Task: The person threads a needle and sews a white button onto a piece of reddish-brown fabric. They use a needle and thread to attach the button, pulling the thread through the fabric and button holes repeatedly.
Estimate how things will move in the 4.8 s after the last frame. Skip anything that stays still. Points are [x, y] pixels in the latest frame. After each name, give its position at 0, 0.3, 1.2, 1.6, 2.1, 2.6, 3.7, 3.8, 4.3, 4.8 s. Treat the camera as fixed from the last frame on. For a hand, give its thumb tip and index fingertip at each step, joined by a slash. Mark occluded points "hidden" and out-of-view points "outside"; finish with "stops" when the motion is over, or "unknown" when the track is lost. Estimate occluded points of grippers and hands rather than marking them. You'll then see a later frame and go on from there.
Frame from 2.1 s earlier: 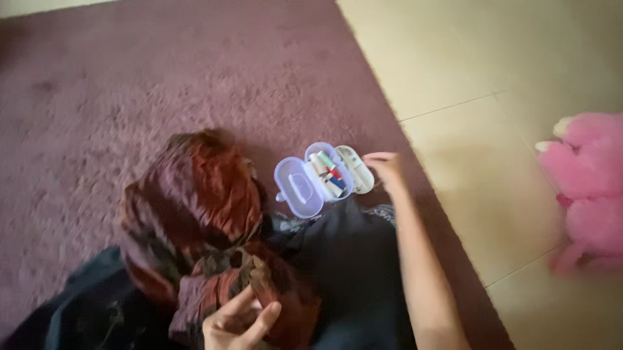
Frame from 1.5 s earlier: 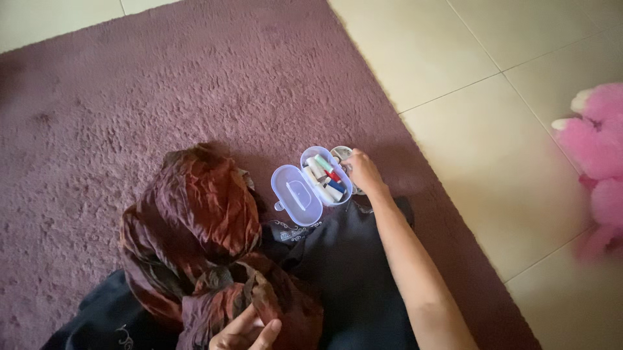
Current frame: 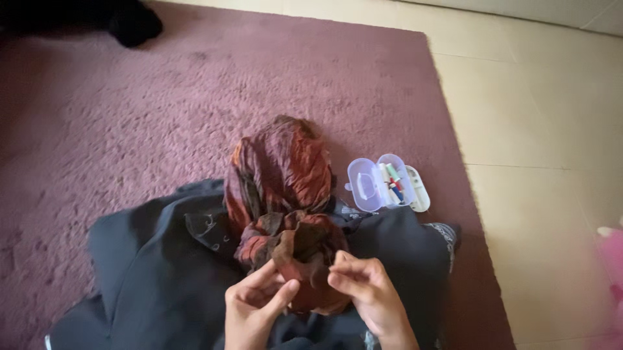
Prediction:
reddish-brown fabric garment: [287, 209] [278, 213] [273, 219] stops
white button: hidden [334, 276] [312, 287] [302, 292] [307, 322] [314, 336] [312, 329] [312, 328] [307, 329] [303, 331]
left hand: [293, 285]/[284, 256] [294, 295]/[287, 261] [291, 296]/[290, 267] [299, 300]/[287, 269] [301, 323]/[290, 301] [308, 342]/[280, 294] [300, 332]/[291, 291] [297, 329]/[290, 291] [296, 324]/[287, 289] [288, 336]/[288, 327]
right hand: [329, 281]/[329, 285] [346, 276]/[344, 275] [317, 291]/[319, 298] [312, 296]/[316, 288] [329, 320]/[328, 307] [321, 345]/[326, 333] [315, 339]/[319, 325] [318, 338]/[322, 324] [314, 339]/[319, 325] [309, 339]/[314, 327]

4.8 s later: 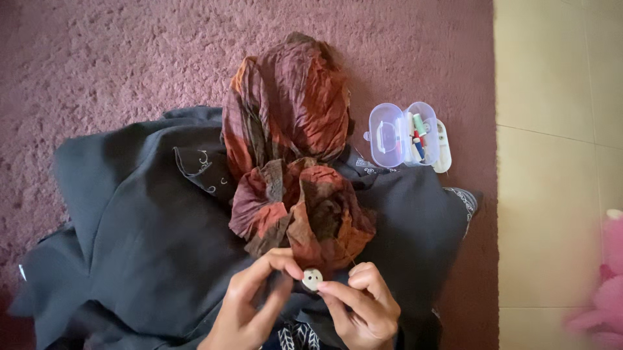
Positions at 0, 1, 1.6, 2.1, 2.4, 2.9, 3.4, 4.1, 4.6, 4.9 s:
white button: [312, 279] [304, 320] [311, 314] [313, 314] [315, 311] [313, 313] [316, 310] [319, 305] stops
left hand: [296, 282]/[298, 274] [301, 319]/[303, 310] [311, 310]/[311, 306] [312, 314]/[312, 307] [312, 312]/[313, 304] [309, 307]/[314, 303] [311, 307]/[315, 302] [315, 303]/[318, 294] stops
right hand: [318, 287]/[326, 278] [308, 243]/[291, 249] [336, 268]/[330, 264] [347, 273]/[340, 273] [336, 273]/[342, 270] [333, 276]/[332, 274] [336, 279]/[332, 277] [342, 278]/[337, 276] [339, 281]/[332, 280] [335, 278]/[332, 277]

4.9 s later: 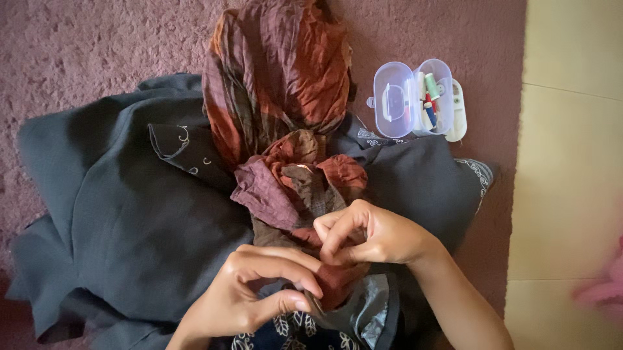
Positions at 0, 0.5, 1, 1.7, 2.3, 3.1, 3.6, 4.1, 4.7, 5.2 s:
reddish-brown fabric garment: [287, 134] [287, 134] [286, 135] [277, 140] stops
white button: [314, 304] [315, 302] [323, 296] [327, 302] [319, 288] [316, 284] [319, 299] [315, 316] stops
needle with thread: hidden hidden [341, 282] [357, 270] [404, 262] [455, 302] [362, 284] [327, 302] stops
left hand: [310, 303]/[313, 291] [311, 302]/[314, 289] [317, 295]/[320, 283] [317, 301]/[325, 288] [309, 288]/[315, 275] [310, 289]/[313, 274] [308, 289]/[312, 281] [301, 310]/[304, 303] [303, 316]/[303, 305] [303, 309]/[303, 299]
right hand: [334, 270]/[331, 268] [340, 270]/[333, 269] [340, 247]/[327, 228] [370, 268]/[372, 276] [519, 251]/[510, 246] outside [381, 287]/[379, 263] [342, 306]/[336, 299] [365, 312]/[346, 302] [344, 312]/[341, 300]

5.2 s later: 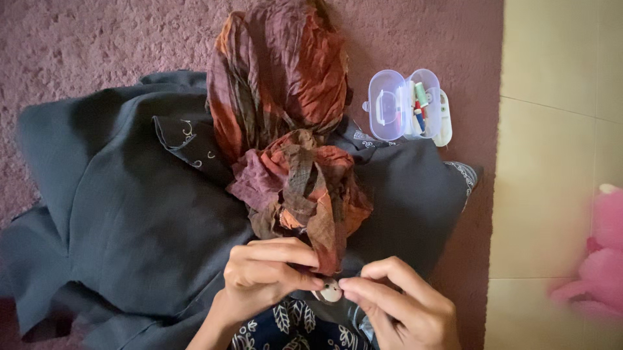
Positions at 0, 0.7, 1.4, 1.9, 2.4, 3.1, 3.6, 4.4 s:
white button: [330, 291] [327, 287] [320, 289] [322, 289] [320, 274] [317, 256] [317, 268] [324, 284]
needle with thread: [338, 282] [336, 282] [331, 285] [330, 277] [324, 295] [318, 311] [332, 304] [329, 287]
left hand: [315, 289]/[316, 279] [314, 287]/[315, 276] [312, 279]/[310, 264] [314, 280]/[314, 272] [319, 276]/[311, 265] [307, 269]/[303, 256] [301, 274]/[301, 264] [308, 282]/[308, 261]
right hand: [351, 294]/[349, 281] [343, 291]/[343, 284] [327, 304]/[337, 283] [330, 309]/[336, 277] [321, 275]/[326, 266] outside [356, 324]/[352, 327] [342, 283]/[338, 282]

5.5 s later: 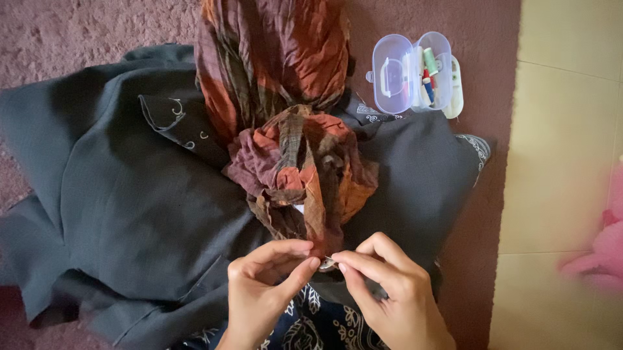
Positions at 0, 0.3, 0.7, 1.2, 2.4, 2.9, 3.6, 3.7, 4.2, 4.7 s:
reddish-brown fabric garment: [286, 113] [286, 113] [287, 113] [287, 113] [278, 112] [281, 109] [281, 108] [283, 110] [280, 112] [277, 125]
needle with thread: [330, 260] [329, 259] [328, 259] hidden hidden hidden [310, 219] [316, 203] [308, 174] [299, 157]
left hand: [312, 264]/[308, 245] [312, 264]/[309, 245] [311, 265]/[309, 248] [307, 278]/[304, 251] [280, 313]/[290, 285] [281, 282]/[272, 289] [274, 248]/[259, 257] [283, 247]/[262, 236] [297, 256]/[265, 223] [307, 253]/[281, 205]
right hand: [345, 265]/[340, 251] [345, 263]/[337, 250] [340, 263]/[335, 249] [327, 262]/[331, 254] [304, 270]/[310, 252] [299, 269]/[292, 253] [346, 134]/[338, 137] [345, 114]/[339, 114] [298, 74]/[301, 78] [268, 62]/[267, 72]

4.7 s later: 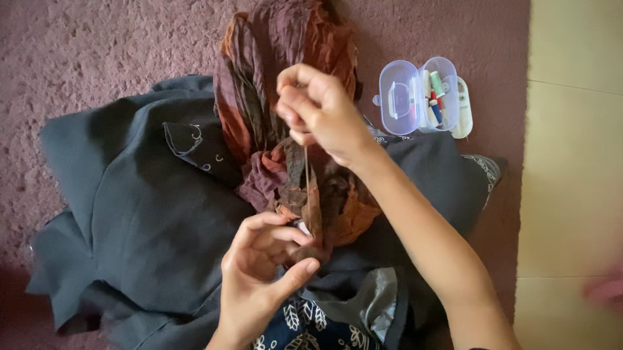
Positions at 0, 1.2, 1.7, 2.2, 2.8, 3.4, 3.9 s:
reddish-brown fabric garment: [287, 146] [314, 149] [298, 120] [293, 112] [297, 115] [300, 112] [292, 114]
needle with thread: [308, 175] [392, 266] [384, 212] [265, 196] [288, 227] [295, 221] [300, 216]
left hand: [313, 265]/[290, 219] [277, 348]/[299, 331] [287, 296]/[298, 284] [267, 242]/[243, 221] [277, 291]/[266, 265] [294, 266]/[290, 247] [297, 278]/[290, 259]
right hand: [281, 91]/[280, 99] [524, 80]/[497, 99] [532, 84]/[524, 78] [281, 181]/[284, 183] [295, 227]/[303, 226] [310, 234]/[315, 231] [319, 181]/[319, 185]

